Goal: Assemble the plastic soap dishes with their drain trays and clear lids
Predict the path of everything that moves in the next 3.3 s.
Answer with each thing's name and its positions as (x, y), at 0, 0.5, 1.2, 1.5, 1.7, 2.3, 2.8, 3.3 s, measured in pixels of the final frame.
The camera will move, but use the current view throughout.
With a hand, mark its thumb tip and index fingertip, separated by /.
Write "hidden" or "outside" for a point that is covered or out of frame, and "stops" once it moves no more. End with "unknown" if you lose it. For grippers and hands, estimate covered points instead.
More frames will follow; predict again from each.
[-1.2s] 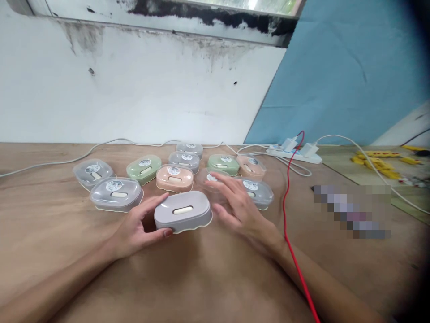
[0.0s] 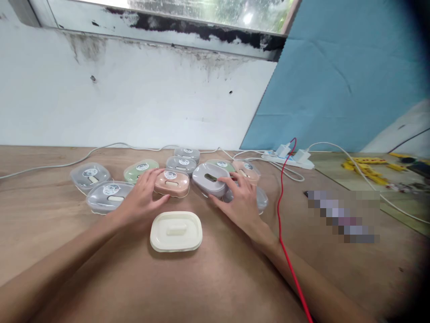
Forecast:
grey soap dish body: (210, 179) (210, 184) (211, 194) stops
pink soap dish body: (172, 185) (178, 188) (167, 177) (171, 179) (169, 185) (170, 178) (167, 184) hidden
clear lid with sticker: (172, 177) (177, 181) (207, 178) hidden hidden hidden hidden hidden
cream drain tray: (172, 184) (177, 190) (165, 179) (169, 184) (168, 200) (175, 209) stops
green soap dish body: (140, 172) (140, 172) (140, 172) (140, 172) (140, 172) (140, 172) (145, 168) (170, 177)
clear lid with sticker: (141, 167) (141, 167) (141, 167) (141, 167) (141, 167) (141, 167) (144, 163) (166, 167)
cream drain tray: (144, 175) (144, 175) hidden hidden hidden hidden (145, 170) (170, 178)
left hand: (170, 194)/(167, 171) (172, 202)/(174, 178) (166, 190)/(160, 174) (168, 197)/(164, 178) (165, 198)/(163, 182) (173, 189)/(167, 178) (150, 175)/(140, 159) (164, 189)/(173, 162)
right hand: (212, 195)/(217, 182) (178, 203)/(182, 166) (203, 196)/(196, 163) (174, 190)/(173, 179) (179, 199)/(177, 179) (187, 223)/(180, 194) (184, 214)/(179, 200) (172, 188)/(168, 167)

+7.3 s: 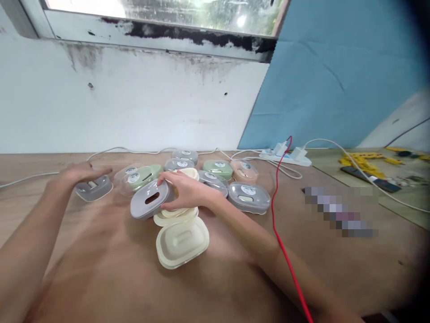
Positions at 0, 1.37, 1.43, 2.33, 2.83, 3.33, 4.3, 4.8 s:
grey soap dish body: (150, 199) (120, 220) stops
grey soap dish body: (94, 187) (160, 170) (158, 169) (168, 176) (162, 184) (162, 184) (149, 190) (148, 192)
clear lid with sticker: (93, 181) (155, 165) (153, 164) (163, 168) (144, 161) hidden hidden hidden
cream drain tray: (93, 188) (180, 172) (180, 173) (167, 236) stops
grey soap dish body: (179, 166) (179, 166) (179, 166) (179, 166) (179, 166) (179, 166) (180, 165) (172, 159)
clear lid with sticker: (181, 162) (181, 162) (181, 162) (181, 162) (181, 162) (181, 162) (183, 161) (174, 154)
cream drain tray: hidden hidden hidden hidden hidden hidden (181, 168) (170, 163)
left hand: (118, 167)/(102, 166) (166, 169)/(168, 137) (164, 167)/(168, 137) (175, 180)/(176, 152) (158, 166)/(150, 151) (156, 167)/(154, 156) (160, 187)/(168, 175) (166, 148)/(166, 150)
right hand: (164, 208)/(159, 189) (173, 171)/(170, 149) (175, 173)/(170, 149) unknown

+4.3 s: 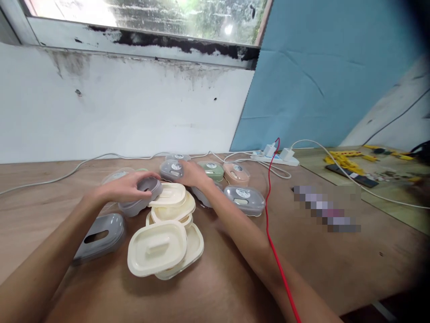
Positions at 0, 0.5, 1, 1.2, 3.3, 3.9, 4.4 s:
grey soap dish body: (173, 170) (162, 165) (131, 160) (138, 165) (170, 174) stops
clear lid with sticker: (175, 166) (164, 160) (171, 173) (167, 188) (173, 198) stops
cream drain tray: (173, 173) (161, 169) (129, 166) (132, 168) (141, 169) (145, 164) (145, 164)
clear lid with sticker: (211, 166) (211, 166) (211, 166) (211, 166) (207, 165) (200, 152) (166, 183)
left hand: (152, 194)/(160, 180) (155, 154)/(157, 155) (124, 134)/(111, 145) (136, 139)/(122, 149) (146, 176)/(132, 174) (160, 170)/(151, 160) (169, 197)/(170, 179)
right hand: (174, 181)/(178, 164) (163, 176)/(167, 154) (170, 189)/(173, 167) (172, 208)/(165, 170) (206, 177)/(211, 163) (195, 161)/(200, 149) (191, 166)/(193, 155)

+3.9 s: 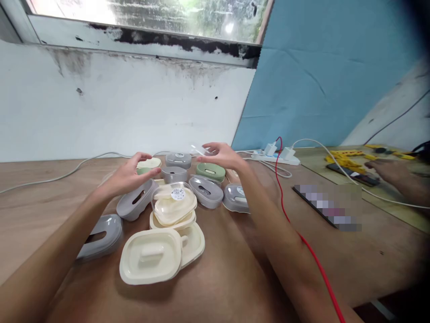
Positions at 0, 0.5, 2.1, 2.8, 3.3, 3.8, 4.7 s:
clear lid with sticker: (201, 151) (168, 181) hidden hidden (70, 201) stops
cream drain tray: (210, 171) hidden (164, 189) (164, 186) (174, 186) (191, 186) (191, 186)
grey soap dish body: (178, 161) (178, 161) (178, 161) (175, 157) (177, 168) (169, 175) (178, 159)
cream drain tray: (178, 161) (178, 161) hidden hidden hidden (166, 184) (166, 171)
left hand: (161, 169)/(152, 159) (170, 195)/(172, 178) (155, 202)/(164, 183) (153, 199)/(157, 184) unknown
right hand: (196, 160)/(201, 148) (191, 165)/(194, 154) unknown

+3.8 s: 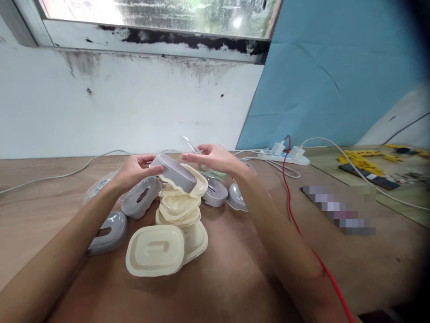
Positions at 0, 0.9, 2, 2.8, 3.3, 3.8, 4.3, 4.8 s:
grey soap dish body: (174, 172) (183, 158) (201, 162) stops
cream drain tray: (171, 182) (171, 169) (158, 166) hidden hidden hidden hidden hidden
pink soap dish body: (246, 171) (246, 171) (238, 170) (161, 164) (160, 160) (192, 144) (190, 165) (190, 165)
clear lid with sticker: (246, 166) (246, 166) (238, 164) (181, 140) hidden hidden hidden hidden
cream drain tray: hidden hidden hidden hidden (157, 164) (159, 161) (163, 173) (162, 172)
grey soap dish body: (239, 197) (239, 197) (239, 197) (239, 197) (239, 197) (239, 197) (239, 197) (249, 203)
left hand: (165, 168)/(168, 161) (168, 170)/(163, 150) (161, 170)/(155, 174) (160, 147)/(164, 149) (155, 141)/(160, 148) (160, 154)/(155, 144) (161, 187)/(160, 166) (161, 191)/(161, 167)

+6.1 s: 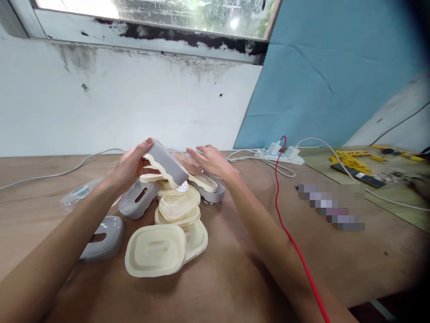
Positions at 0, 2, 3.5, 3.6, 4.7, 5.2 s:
grey soap dish body: (104, 238) (95, 236) (112, 202) (121, 202) (131, 205) (159, 225)
cream drain tray: (156, 249) (156, 249) (169, 195) (172, 202) (173, 239) (180, 239)
grey soap dish body: (167, 163) (240, 172) (239, 175) stops
clear lid with sticker: (188, 161) hidden (233, 207) stops
left hand: (155, 139)/(158, 151) (96, 230)/(97, 194) (151, 200)/(158, 189) (157, 214)/(164, 196) (131, 216)/(138, 192) (159, 243)/(154, 206)
right hand: (185, 149)/(191, 159) (217, 198)/(225, 169) (182, 201)/(175, 185) (184, 210)/(176, 193) (186, 266)/(174, 218) (183, 264)/(182, 200)

